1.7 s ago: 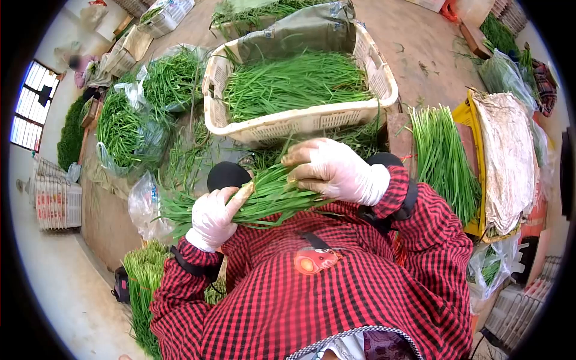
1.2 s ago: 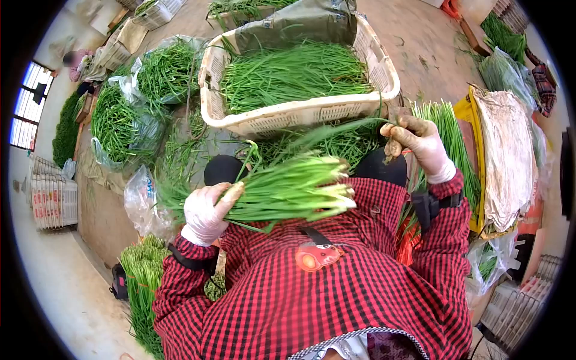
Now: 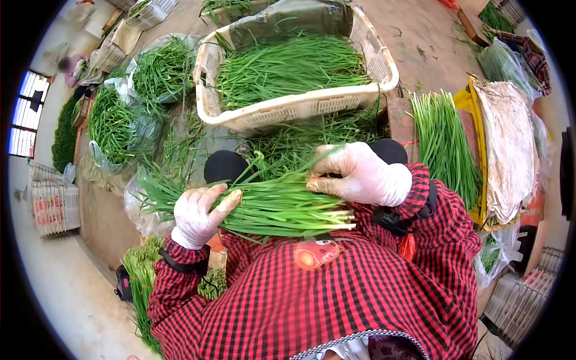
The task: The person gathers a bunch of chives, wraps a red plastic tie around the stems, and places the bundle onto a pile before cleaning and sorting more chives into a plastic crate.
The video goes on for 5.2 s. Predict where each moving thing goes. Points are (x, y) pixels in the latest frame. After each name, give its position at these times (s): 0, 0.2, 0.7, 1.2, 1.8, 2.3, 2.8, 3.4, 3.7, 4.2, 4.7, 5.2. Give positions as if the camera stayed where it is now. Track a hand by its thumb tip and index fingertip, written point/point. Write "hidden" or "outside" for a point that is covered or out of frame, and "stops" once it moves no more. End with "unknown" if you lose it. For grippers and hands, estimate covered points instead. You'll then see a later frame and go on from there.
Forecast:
bunch of green chives: (265, 205) (266, 210) (237, 157) (248, 150) (329, 89) (350, 108) (364, 124) (350, 126) (347, 127) (347, 129) (347, 130) (342, 137)
left hand: (227, 202)/(238, 192) (228, 204)/(241, 190) (225, 212)/(229, 183) (236, 201)/(250, 184) (334, 160)/(305, 96) (308, 78)/(290, 45) (232, 73)/(232, 68) (304, 84)/(299, 76) (302, 83)/(301, 77) (305, 84)/(305, 75) (305, 89)/(302, 85) (241, 75)/(228, 50)
right hand: (313, 190)/(313, 178) (325, 194)/(326, 181) (384, 137)/(383, 134) (332, 82)/(327, 71) (314, 104)/(311, 88) (352, 144)/(332, 123) (370, 155)/(347, 128) (351, 165)/(338, 143) (347, 167)/(334, 142) (345, 165)/(336, 141) (344, 165)/(336, 141) (347, 175)/(335, 149)

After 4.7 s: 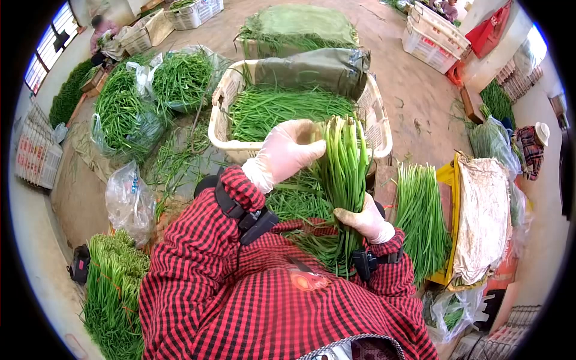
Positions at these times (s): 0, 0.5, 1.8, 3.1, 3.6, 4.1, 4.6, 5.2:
bunch of green chives: (345, 184) (339, 189) (326, 191) (309, 190) (269, 146) (251, 134) (359, 147) (421, 210)
left hand: (324, 145)/(321, 141) (286, 121)/(284, 98) (311, 141)/(324, 136) (308, 137)/(325, 121) (236, 68)/(249, 47) (208, 60)/(213, 38) (387, 106)/(374, 55) (309, 179)/(312, 173)
right hand: (336, 212)/(333, 192) (338, 220)/(331, 197) (329, 221)/(321, 193) (309, 213)/(296, 205) (330, 178)/(329, 153) (305, 207)/(304, 198) (336, 156)/(356, 102) (481, 213)/(476, 195)

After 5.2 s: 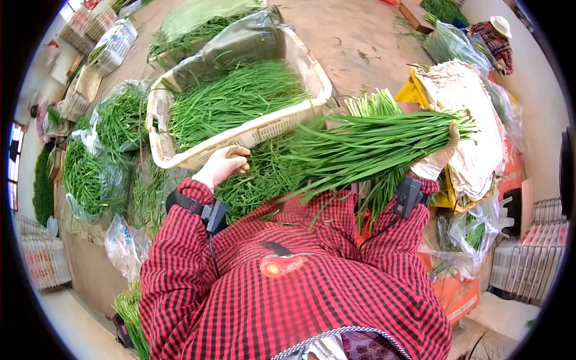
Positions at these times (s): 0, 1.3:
bunch of green chives: (378, 144) (409, 152)
left hand: (245, 161)/(249, 154) (412, 143)/(410, 139)
right hand: (454, 124)/(441, 104) (447, 110)/(433, 107)

